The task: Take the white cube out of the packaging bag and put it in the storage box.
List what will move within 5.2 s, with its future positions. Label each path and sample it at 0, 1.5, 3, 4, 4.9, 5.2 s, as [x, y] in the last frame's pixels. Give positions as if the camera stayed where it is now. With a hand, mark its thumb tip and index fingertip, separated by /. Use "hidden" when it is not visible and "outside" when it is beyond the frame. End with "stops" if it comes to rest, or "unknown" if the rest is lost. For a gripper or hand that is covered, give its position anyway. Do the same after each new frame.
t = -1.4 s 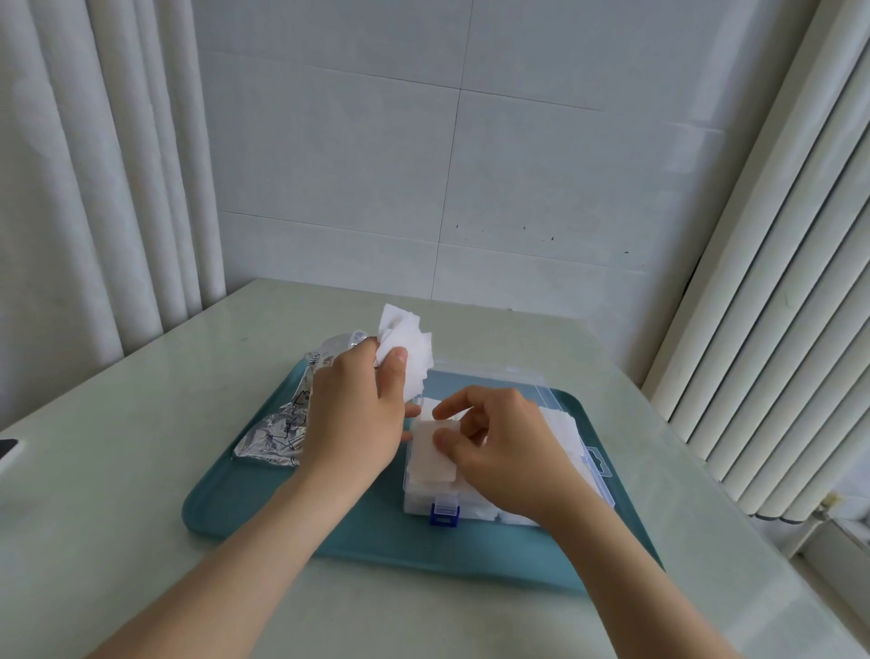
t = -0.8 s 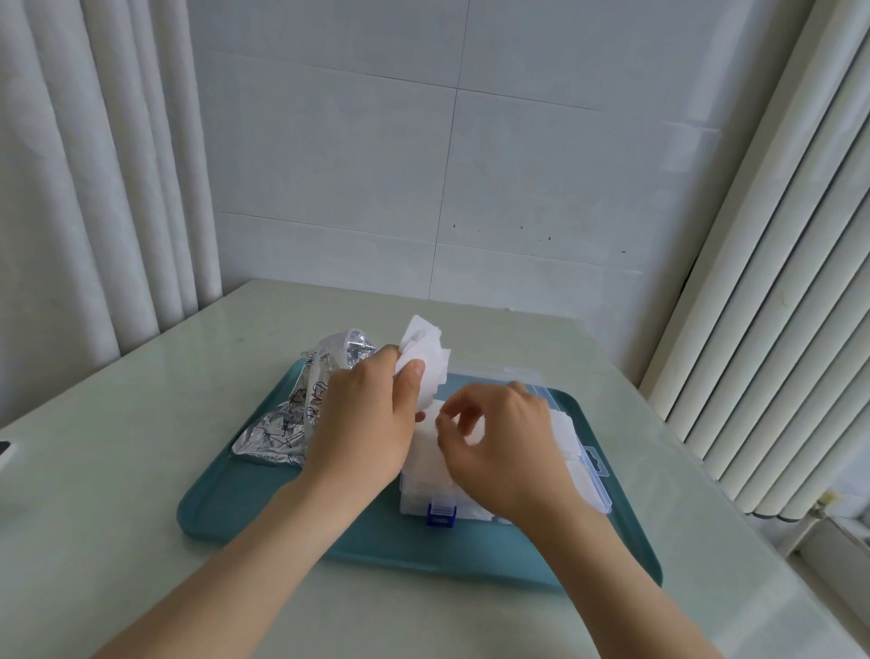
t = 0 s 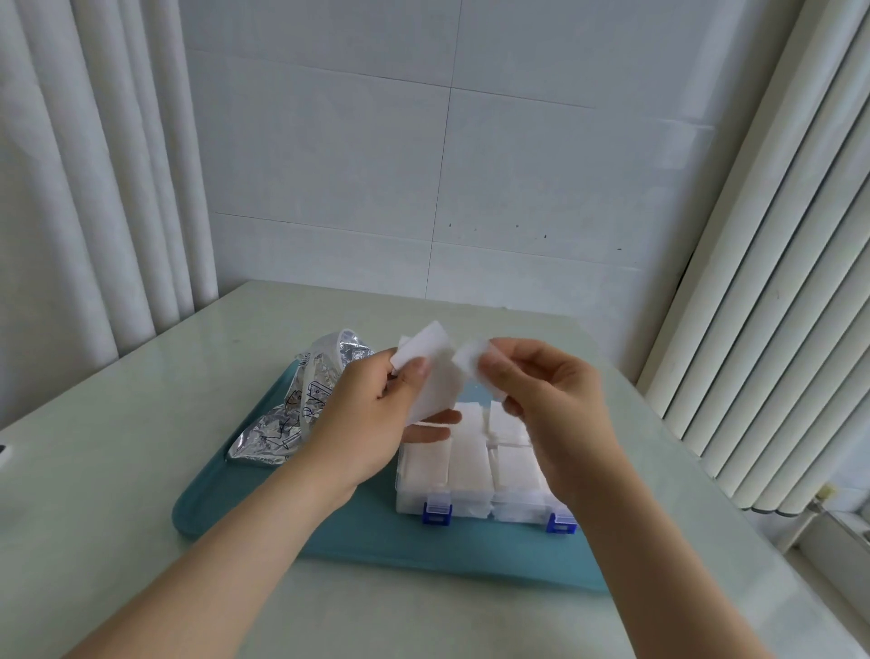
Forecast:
stack of white square pads: [430, 370] [453, 388] [447, 394] [452, 393] [450, 381] [454, 387]
left hand: [419, 363]/[439, 366] [430, 377]/[460, 378] [442, 402]/[460, 386] [422, 370]/[450, 371] [396, 363]/[425, 364] [424, 380]/[451, 372]
right hand: [486, 359]/[486, 354] [487, 366]/[457, 346] [454, 385]/[454, 377] [467, 393]/[460, 365] [476, 388]/[470, 388] [460, 392]/[458, 378]

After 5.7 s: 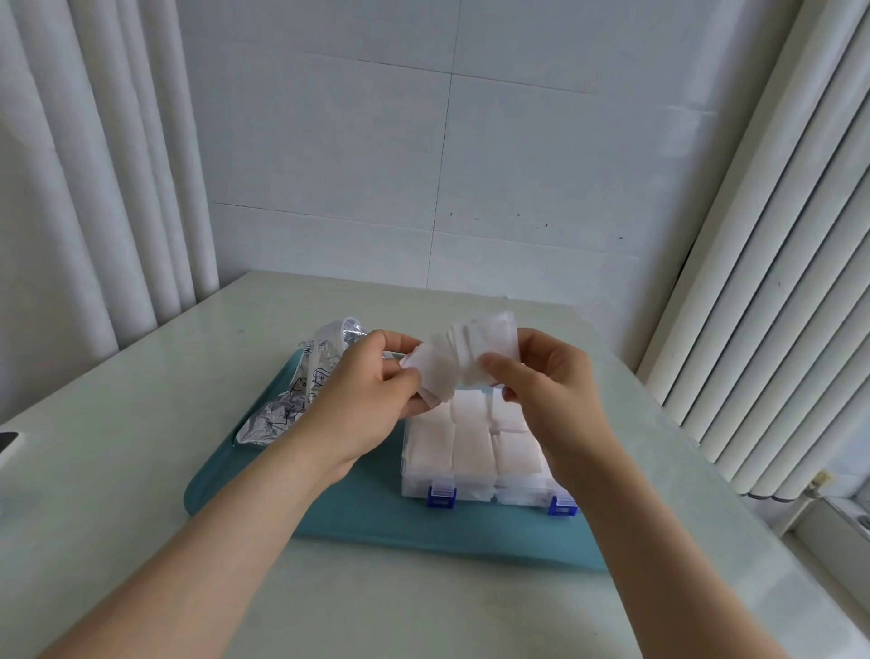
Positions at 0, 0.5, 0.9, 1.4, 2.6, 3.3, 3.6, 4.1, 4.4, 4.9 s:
stack of white square pads: [462, 357] [458, 360] [467, 365] [465, 371] [454, 366] [437, 376] [440, 377] [438, 367] [483, 356] [569, 432]
left hand: [410, 376]/[420, 353] [435, 377]/[452, 347] [435, 373]/[450, 349] [439, 376]/[449, 363] [434, 348]/[458, 356] [442, 373]/[462, 368] [437, 366]/[464, 365] [448, 383]/[454, 348] [448, 373]/[451, 339] [522, 480]/[533, 463]
right hand: [491, 362]/[483, 348] [477, 365]/[461, 355] [476, 375]/[462, 356] [482, 383]/[451, 376] [454, 378]/[468, 353] [419, 419]/[433, 336] [423, 409]/[438, 343] [460, 362]/[450, 336] [497, 353]/[484, 338] [581, 411]/[554, 408]

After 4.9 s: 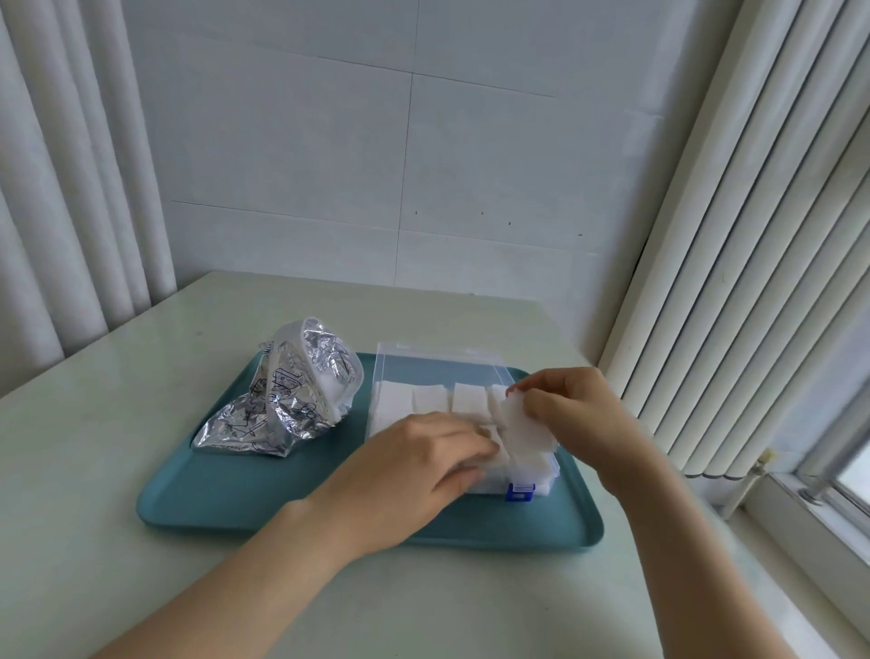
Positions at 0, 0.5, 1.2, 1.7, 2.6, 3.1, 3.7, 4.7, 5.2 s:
silver foil packaging bag: [290, 393] [290, 393] [290, 393] [290, 393] [304, 386] [297, 389] [284, 393] [270, 396] [267, 394]
stack of white square pads: [525, 423] [530, 453] [530, 457] [535, 451] stops
stack of white square pads: hidden hidden hidden hidden hidden [314, 383] [304, 398] [294, 401] [292, 405]
left hand: [480, 469]/[491, 453] [472, 486]/[511, 451] [462, 480]/[531, 449] [468, 480]/[524, 461] [326, 362]/[255, 322] [275, 371]/[278, 333] [259, 383]/[244, 347] [234, 383]/[243, 350] [244, 379]/[246, 348]
right hand: [536, 402]/[510, 400] [527, 433]/[512, 411] [535, 429]/[508, 430] [553, 399]/[518, 396] [434, 408]/[407, 390] [298, 397]/[297, 391] [317, 401]/[326, 400] [301, 401]/[304, 406] [303, 404]/[305, 415]

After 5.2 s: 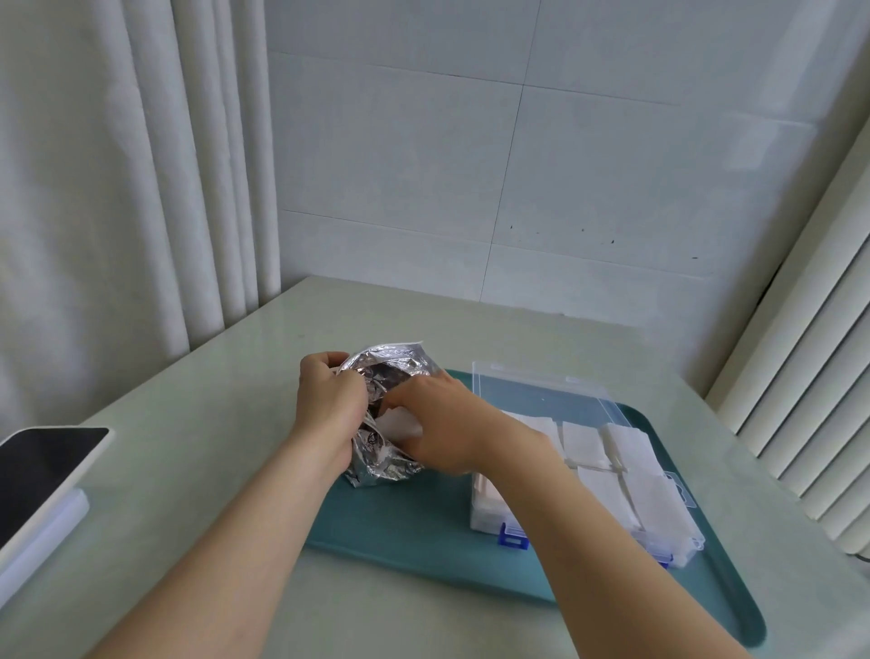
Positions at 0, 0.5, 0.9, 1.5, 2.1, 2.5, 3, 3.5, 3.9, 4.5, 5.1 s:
stack of white square pads: [398, 424] [433, 364] [471, 361] [499, 385] [490, 378] [490, 374] [485, 375] [493, 392] [496, 393] [476, 391] [486, 403]
left hand: [350, 391]/[352, 358] [364, 378]/[352, 347] [396, 335]/[387, 314] [489, 376]/[485, 366] [481, 370]/[487, 358] [473, 371]/[477, 356] [449, 376]/[474, 361] [481, 415]/[510, 387] [485, 414]/[515, 388] [462, 379]/[476, 374] [467, 375]/[492, 385]
right hand: [410, 425]/[409, 436] [409, 362]/[424, 357] [464, 365]/[462, 348] [494, 386]/[493, 382] [520, 366]/[520, 355] [547, 360]/[537, 363] [552, 357]/[547, 360] [507, 397]/[508, 384] [496, 409]/[503, 390] [545, 383]/[544, 385] [496, 431]/[506, 399]

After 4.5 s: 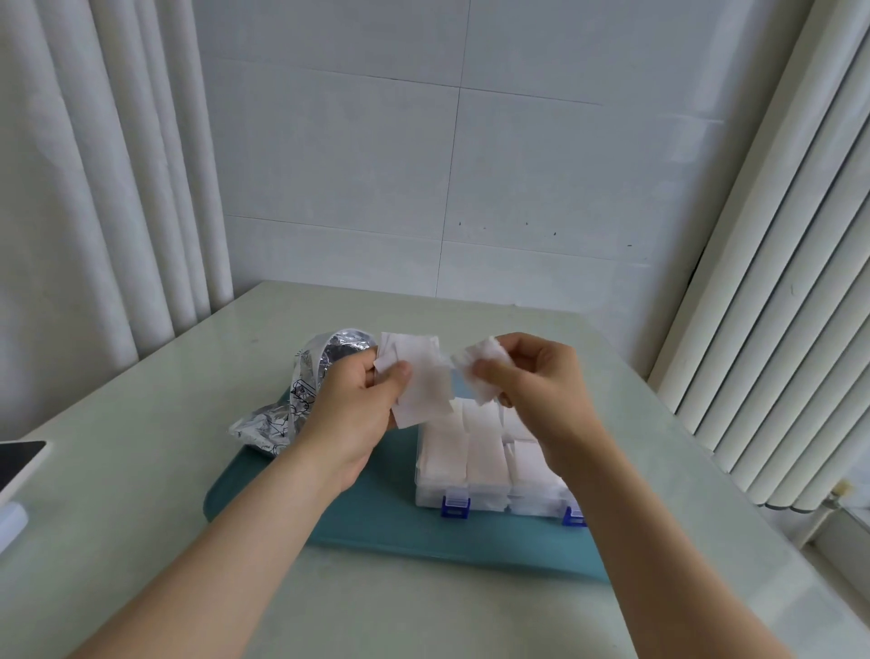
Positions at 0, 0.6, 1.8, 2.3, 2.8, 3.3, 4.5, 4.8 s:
stack of white square pads: [415, 378] [424, 388] [428, 378] [433, 384] [400, 357] [416, 348] [418, 367] [431, 354]
left hand: [403, 367]/[416, 362] [407, 363]/[431, 371] [404, 364]/[423, 358] [417, 381]/[439, 372] [386, 361]/[399, 345] [401, 356]/[413, 333] [413, 362]/[434, 367] [396, 361]/[423, 349]
right hand: [475, 365]/[475, 367] [432, 412]/[440, 382] [458, 370]/[449, 367] [437, 381]/[452, 362] [460, 373]/[463, 366] [432, 382]/[437, 374] [432, 393]/[432, 384] [447, 366]/[450, 353]

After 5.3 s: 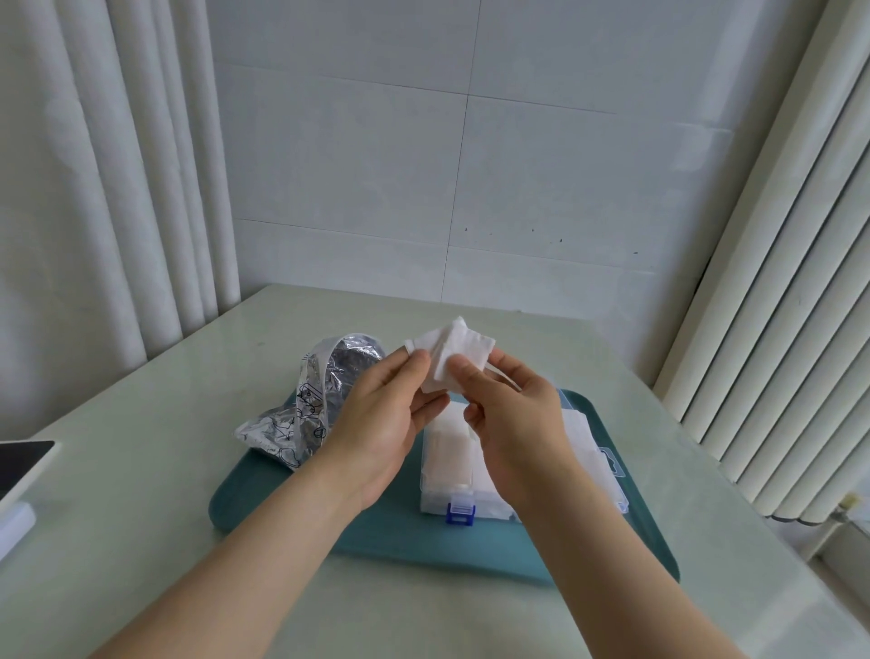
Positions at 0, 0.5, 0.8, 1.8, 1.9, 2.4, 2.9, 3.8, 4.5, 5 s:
silver foil packaging bag: [311, 399] [311, 399] [311, 399] [311, 399] [311, 399] [311, 399] [311, 399] [311, 399] [311, 399] [338, 403]
stack of white square pads: [451, 355] [449, 352] [442, 361] [443, 371] [442, 371] [435, 374] [423, 377] [532, 412] [533, 461] [548, 456]
white square pad: hidden hidden hidden hidden hidden [501, 353] [491, 426] [493, 423] hidden hidden
left hand: [422, 358]/[446, 351] [417, 354]/[439, 347] [409, 359]/[441, 356] [440, 368]/[472, 366] [431, 366]/[459, 363] [426, 368]/[451, 372] [412, 378]/[434, 377] [463, 431]/[482, 415] [520, 475]/[519, 468] [348, 366]/[289, 333]
right hand: [455, 362]/[467, 352] [464, 367]/[462, 360] [459, 365]/[465, 352] [447, 374]/[457, 363] [466, 373]/[472, 344] [517, 341]/[508, 338] [478, 409]/[482, 400] [537, 392]/[523, 388] [548, 451]/[524, 465] [401, 398]/[371, 402]

